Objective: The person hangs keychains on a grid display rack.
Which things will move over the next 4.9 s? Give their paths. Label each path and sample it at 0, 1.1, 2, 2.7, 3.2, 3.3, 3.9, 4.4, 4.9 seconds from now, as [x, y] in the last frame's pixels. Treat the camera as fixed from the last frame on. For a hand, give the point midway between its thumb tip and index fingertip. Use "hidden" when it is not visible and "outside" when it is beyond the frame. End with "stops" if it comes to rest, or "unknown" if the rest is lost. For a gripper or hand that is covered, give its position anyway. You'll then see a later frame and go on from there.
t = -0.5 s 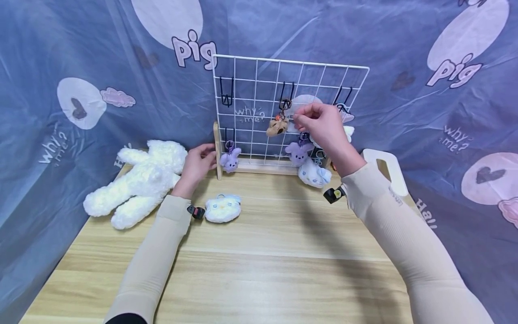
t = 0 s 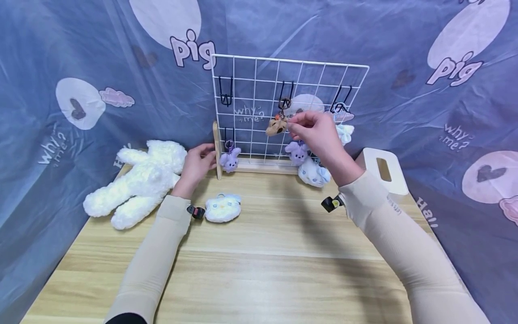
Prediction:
white Hello Kitty plush keychain: [223, 209] [223, 209] [223, 209] [221, 210] [222, 210] [222, 210] [222, 210] [222, 210] [223, 182]
right hand: [294, 124] [247, 175] [224, 191] [226, 196] [228, 195] [228, 194] [226, 190] [228, 186] [230, 169]

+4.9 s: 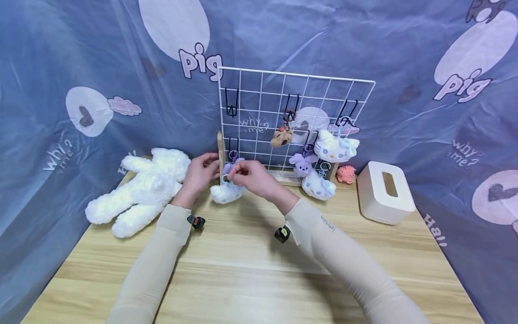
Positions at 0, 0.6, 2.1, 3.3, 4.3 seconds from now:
white Hello Kitty plush keychain: [226, 192] [232, 187] [228, 157] [230, 144] [231, 140]
right hand: [234, 179] [240, 167] [238, 120] [237, 112] [240, 108]

